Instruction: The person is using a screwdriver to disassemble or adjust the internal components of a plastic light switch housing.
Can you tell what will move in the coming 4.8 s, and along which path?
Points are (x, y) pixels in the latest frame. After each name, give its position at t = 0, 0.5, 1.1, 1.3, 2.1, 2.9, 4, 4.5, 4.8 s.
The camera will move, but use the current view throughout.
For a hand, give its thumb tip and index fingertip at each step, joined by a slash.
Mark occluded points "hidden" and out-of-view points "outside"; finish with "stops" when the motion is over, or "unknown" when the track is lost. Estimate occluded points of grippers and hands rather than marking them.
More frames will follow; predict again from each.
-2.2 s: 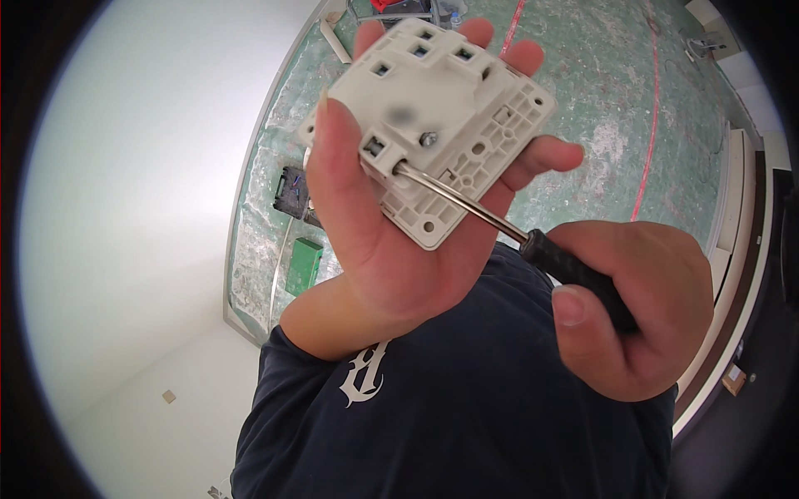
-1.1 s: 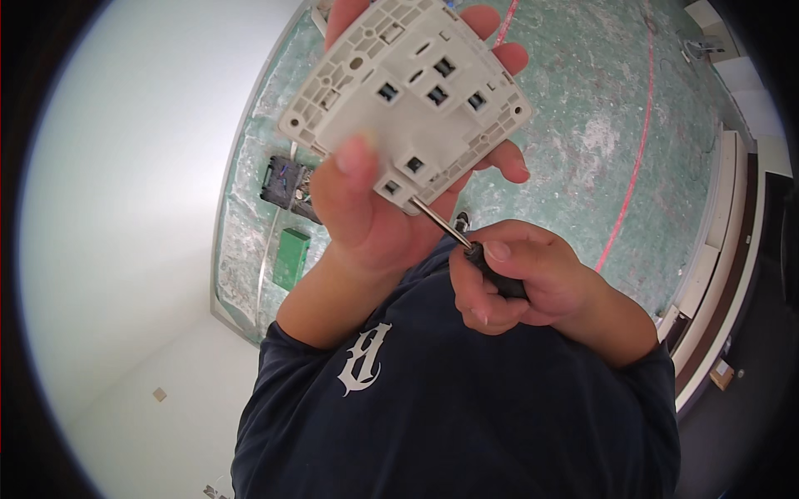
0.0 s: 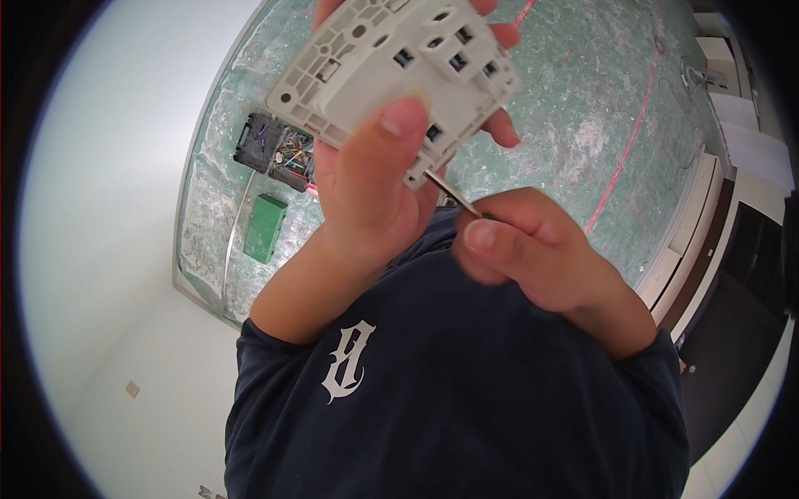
white plastic switch housing: (397, 72) (261, 52) (243, 48) (256, 43) (305, 56) (280, 66) (265, 118) (220, 138) (166, 157)
small black-handled screwdriver: (474, 213) (349, 148) (316, 120) (323, 132) (263, 60) (249, 132) (263, 239) (268, 238) (232, 273)
left hand: (402, 37)/outside (241, 55)/outside (211, 50)/outside (190, 58)/outside (199, 35)/outside (178, 63)/outside (175, 104)/(299, 20) (143, 157)/(185, 50) (108, 213)/(105, 88)
right hand: (470, 230)/(507, 260) (331, 140)/(367, 191) (306, 133)/(330, 137) (321, 141)/(316, 142) (272, 402)/(87, 186) (159, 297)/(372, 153) (295, 339)/(323, 266) (285, 369)/(377, 228) (159, 340)/(319, 325)

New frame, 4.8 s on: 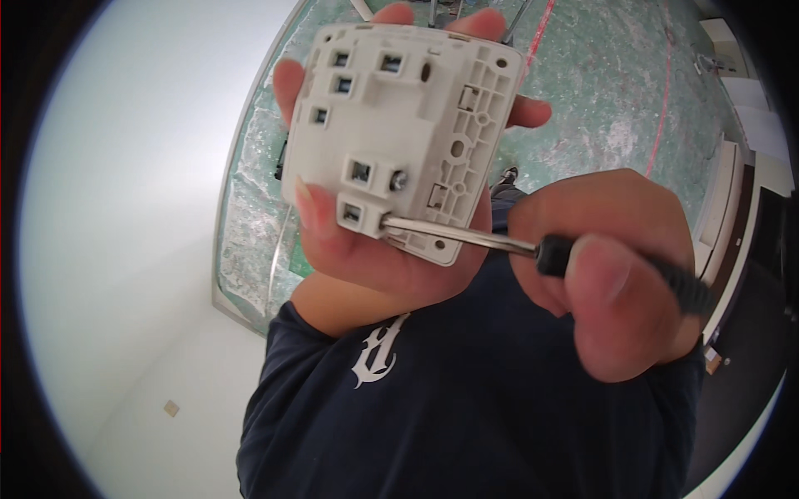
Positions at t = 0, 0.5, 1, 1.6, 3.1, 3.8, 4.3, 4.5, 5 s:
white plastic switch housing: (397, 137) (344, 139) (323, 149) (313, 175) (402, 79) (379, 69) (357, 66) (340, 69) (352, 76)
small black-handled screwdriver: (539, 253) (494, 265) (489, 300) (477, 286) (470, 172) (485, 225) (482, 230) (480, 222) (457, 194)
left hand: (254, 203)/(293, 29) (244, 245)/(292, 38) (223, 277)/(260, 35) (272, 345)/(213, 104) (359, 94)/(389, 18) (432, 173)/outside (279, 93)/outside (262, 88)/outside (284, 105)/(283, 7)
right hand: (601, 296)/(571, 296) (533, 259)/(525, 303) (562, 257)/(533, 304) (537, 240)/(524, 338) (494, 165)/(531, 166) (550, 259)/(513, 303) (526, 206)/(542, 280) (525, 203)/(544, 286) (459, 235)/(494, 236)

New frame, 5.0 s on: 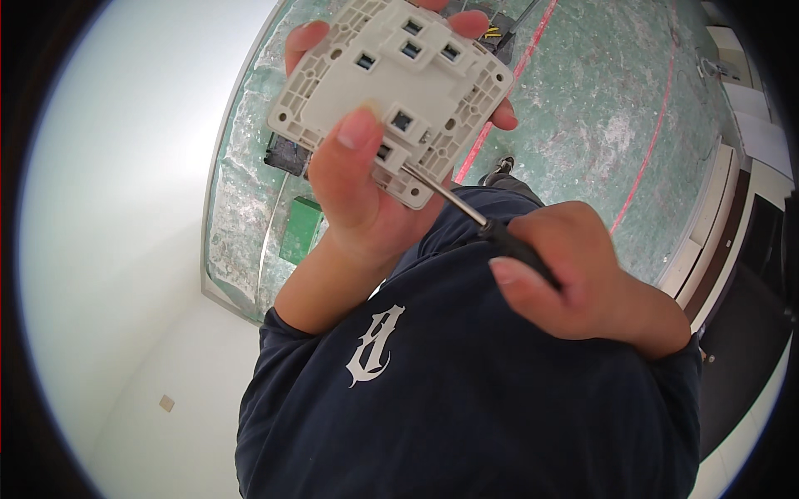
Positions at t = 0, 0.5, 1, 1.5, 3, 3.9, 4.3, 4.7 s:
white plastic switch housing: (393, 95) (342, 78) (321, 108) (420, 236) (350, 195) (309, 162) (307, 170) (315, 167)
small black-handled screwdriver: (487, 226) (476, 187) (411, 133) (507, 212) (378, 167) stops
green and orange screwdriver: hidden hidden hidden hidden (338, 153) (356, 107) (361, 156) (356, 162)
left hand: (307, 136)/outside (288, 143)/(258, 15) (292, 109)/(268, 69) (398, 228)/(416, 215) (343, 191)/(343, 190) (304, 167)/(308, 154) (293, 181)/(297, 161) (300, 174)/(304, 154)
right hand: (491, 276)/(520, 272) (488, 227)/(508, 236) (456, 150)/(470, 133) (515, 223)/(513, 213) (355, 144)/(350, 137) (365, 122)/(361, 123) (370, 158)/(372, 157) (370, 161)/(368, 158)

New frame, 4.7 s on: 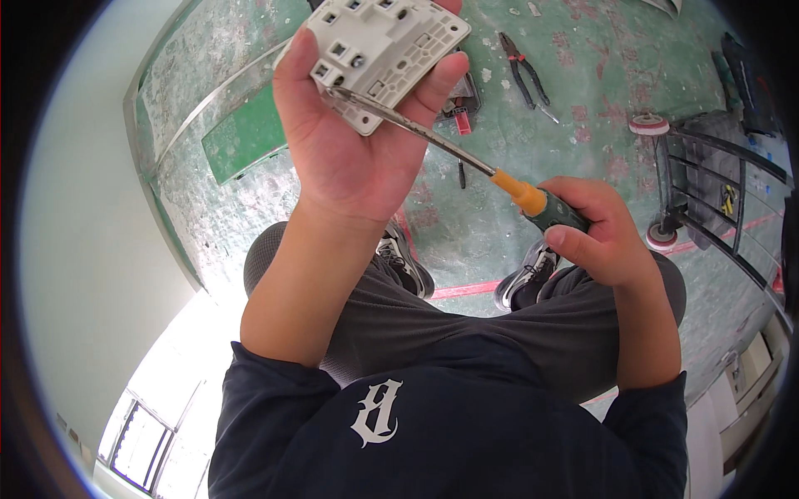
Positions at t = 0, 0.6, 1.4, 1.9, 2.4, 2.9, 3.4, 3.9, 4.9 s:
white plastic switch housing: (378, 52) (354, 54) (354, 39) (344, 32) (363, 55) (366, 67) (349, 71) (348, 84) (354, 73)
green and orange screwdriver: (499, 178) (510, 194) (486, 174) (486, 133) (498, 209) (512, 211) (500, 226) (507, 229) (600, 209)
left hand: (286, 21)/outside (255, 32)/outside (296, 23)/outside (306, 27)/outside (232, 63)/outside (222, 86)/outside (201, 97)/outside (194, 121)/outside (249, 59)/outside
right hand: (546, 241)/(535, 208) (566, 251)/(541, 238) (553, 211)/(542, 254) (536, 188)/(566, 167) (519, 238)/(514, 233) (498, 250)/(526, 206) (507, 260)/(512, 238) (513, 261)/(521, 238) (585, 313)/(539, 206)

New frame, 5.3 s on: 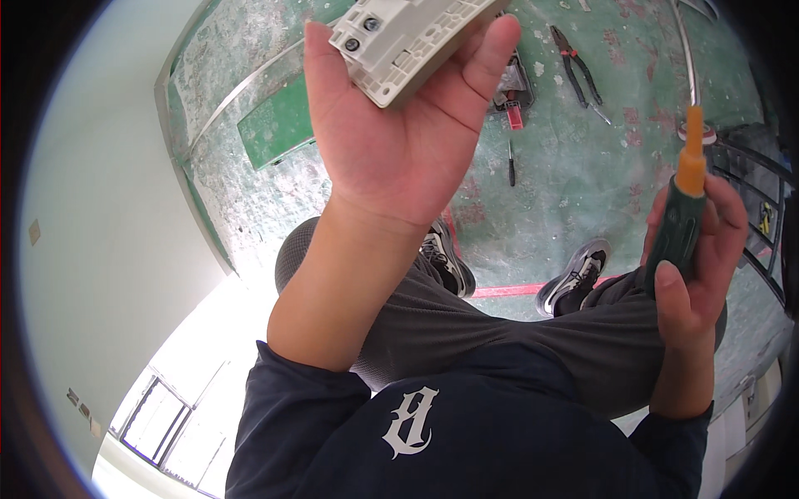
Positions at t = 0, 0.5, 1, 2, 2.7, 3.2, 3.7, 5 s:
white plastic switch housing: (412, 32) (407, 26) (405, 24) (345, 12) outside (399, 2) (412, 8) (448, 29)
green and orange screwdriver: (694, 127) (564, 165) (570, 157) (560, 192) (578, 198) (577, 197) (588, 214) (563, 243)
left hand: (313, 26)/outside (319, 17)/outside (309, 16)/outside (188, 36)/outside (211, 39)/outside outside (241, 21)/outside (263, 40)/outside
right hand: (662, 266)/(699, 160) (635, 280)/(646, 208) (672, 264)/(645, 197) (636, 233)/(599, 224) (620, 238)/(592, 205) (623, 251)/(601, 208) (628, 268)/(596, 237) (564, 292)/(565, 256)

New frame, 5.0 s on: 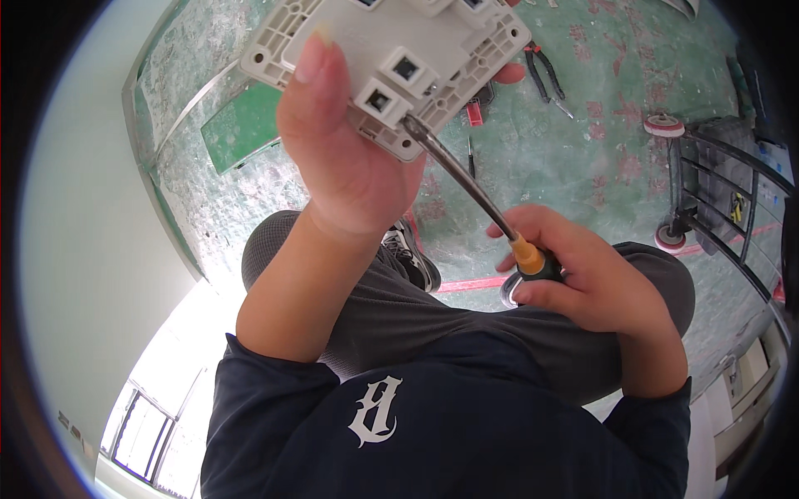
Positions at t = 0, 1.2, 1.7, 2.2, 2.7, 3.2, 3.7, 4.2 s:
white plastic switch housing: (387, 44) (370, 43) (368, 40) (359, 44) (372, 49) (370, 51) (391, 50) (409, 57)
green and orange screwdriver: (516, 241) (529, 227) (515, 232) (517, 231) (531, 217) (532, 225) (534, 234) (565, 216)
left hand: (207, 75)/outside (200, 56)/outside (201, 57)/outside (180, 77)/outside (216, 105)/outside (197, 96)/outside (214, 78)/outside (255, 88)/outside
right hand: (518, 288)/(518, 253) (550, 260)/(549, 254) (531, 289)/(524, 252) (522, 277)/(527, 249) (521, 252)/(534, 213) (535, 249)/(528, 233) (526, 266)/(546, 245) (553, 217)/(580, 220)

